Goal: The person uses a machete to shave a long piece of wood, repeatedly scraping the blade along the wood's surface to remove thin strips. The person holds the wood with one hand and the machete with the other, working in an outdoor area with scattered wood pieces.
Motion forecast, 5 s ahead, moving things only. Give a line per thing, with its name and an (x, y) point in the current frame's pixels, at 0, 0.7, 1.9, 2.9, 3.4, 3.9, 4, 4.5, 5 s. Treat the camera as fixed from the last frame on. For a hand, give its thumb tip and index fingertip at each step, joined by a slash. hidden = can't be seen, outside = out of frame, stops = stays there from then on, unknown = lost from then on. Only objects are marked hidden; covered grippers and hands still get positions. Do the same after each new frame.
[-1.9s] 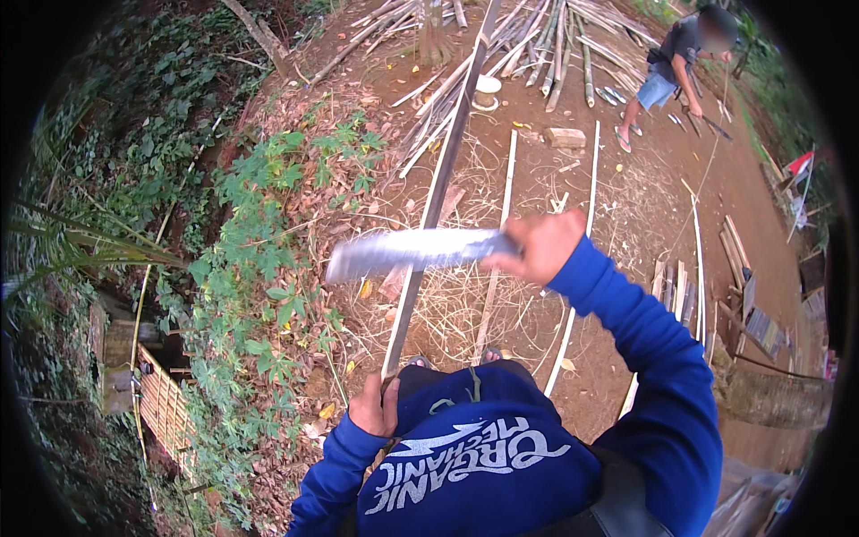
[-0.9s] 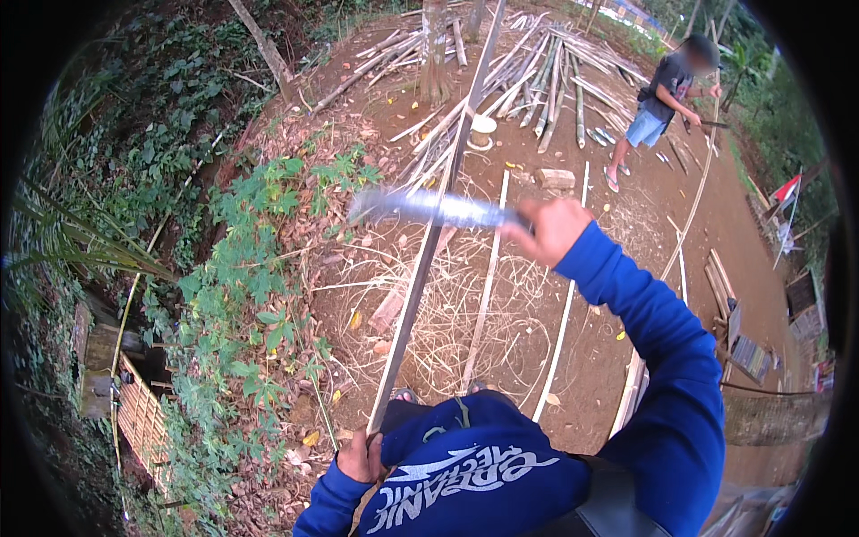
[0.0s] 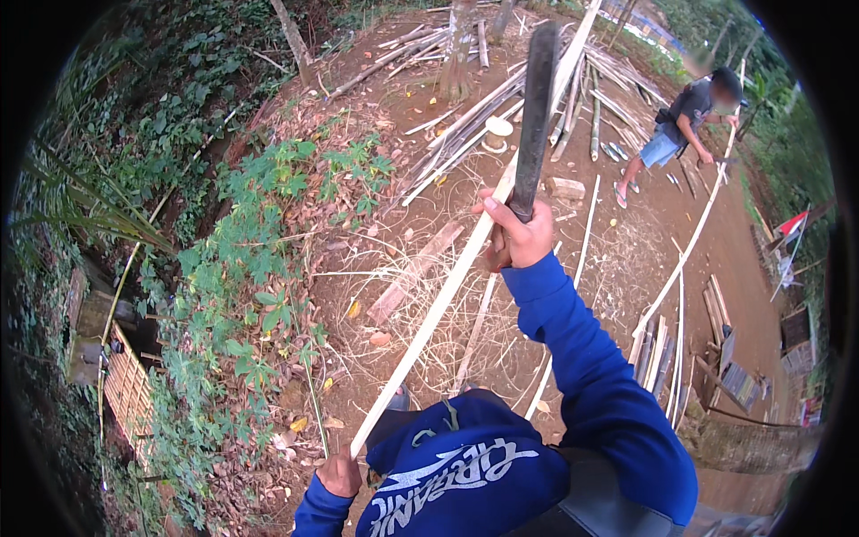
machete: (533, 134) (444, 266) (473, 234) (452, 274) (446, 287) (453, 276) (444, 276) (484, 235) (437, 321)
long bamboo strip: (483, 226) (463, 230) (462, 290) (466, 281) (465, 275) (472, 261) (468, 259) (472, 259) (478, 264)
left hand: (352, 454)/(345, 443) (421, 340)/(427, 347) (432, 343)/(445, 338) (433, 366)/(432, 381) (431, 360)/(431, 380) (422, 368)/(422, 388) (424, 365)/(424, 386) (417, 385)/(417, 407) (415, 396)/(413, 417)
right hand: (492, 199)/(485, 199) (437, 310)/(439, 308) (464, 308)/(475, 316) (503, 316)/(506, 306) (504, 321)/(506, 315) (505, 319)/(509, 308) (505, 321)/(510, 311) (525, 283)/(531, 281) (515, 294)/(521, 291)

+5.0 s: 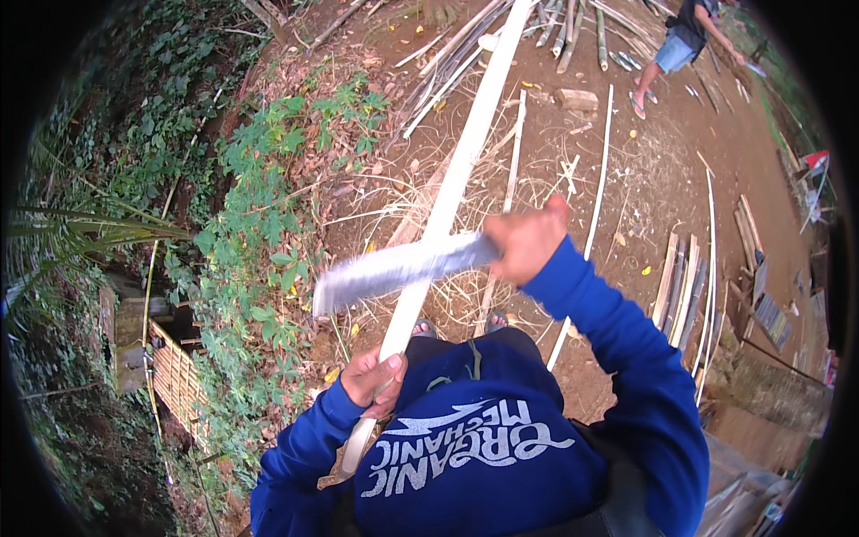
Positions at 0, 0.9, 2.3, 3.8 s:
machete: (419, 262) (433, 184) (529, 101) (402, 234)
long bamboo strip: (452, 192) (441, 166) (489, 177) (454, 173)
left hand: (395, 350)/(397, 372) (377, 364)/(379, 385) (370, 402)/(374, 400) (419, 281)/(418, 295)
right hand: (506, 221)/(513, 217) (521, 189)/(529, 178) (494, 164)/(507, 183) (455, 262)/(479, 262)

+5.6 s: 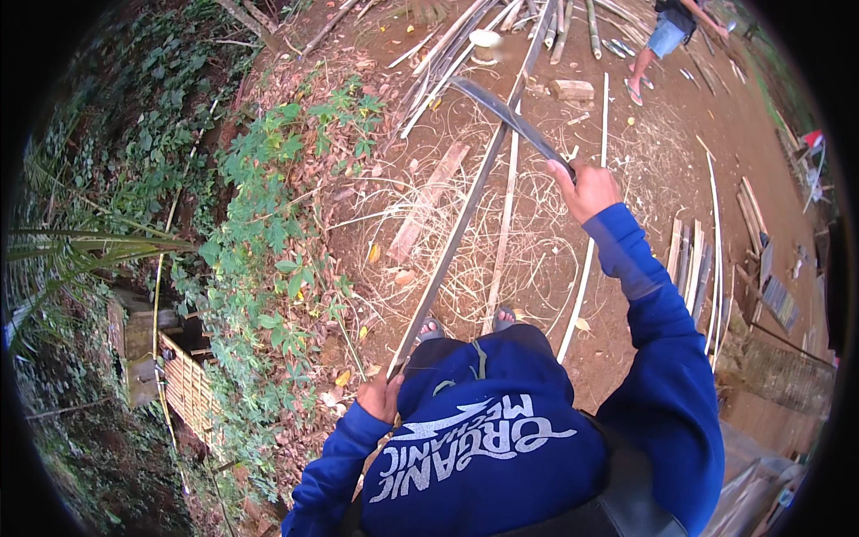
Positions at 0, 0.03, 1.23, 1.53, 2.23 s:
machete: (518, 124) (509, 132) (394, 333) (387, 346) (452, 237)
long bamboo strip: (479, 184) (479, 187) (472, 214) stops
left hand: (400, 377)/(397, 366) (399, 378)/(395, 368) (408, 329)/(430, 346) (403, 325)/(431, 349) (396, 364)/(410, 387)
right hand: (539, 179)/(557, 194) (536, 185)/(556, 197) (444, 350)/(472, 326) (441, 358)/(471, 328) (503, 268)/(525, 261)

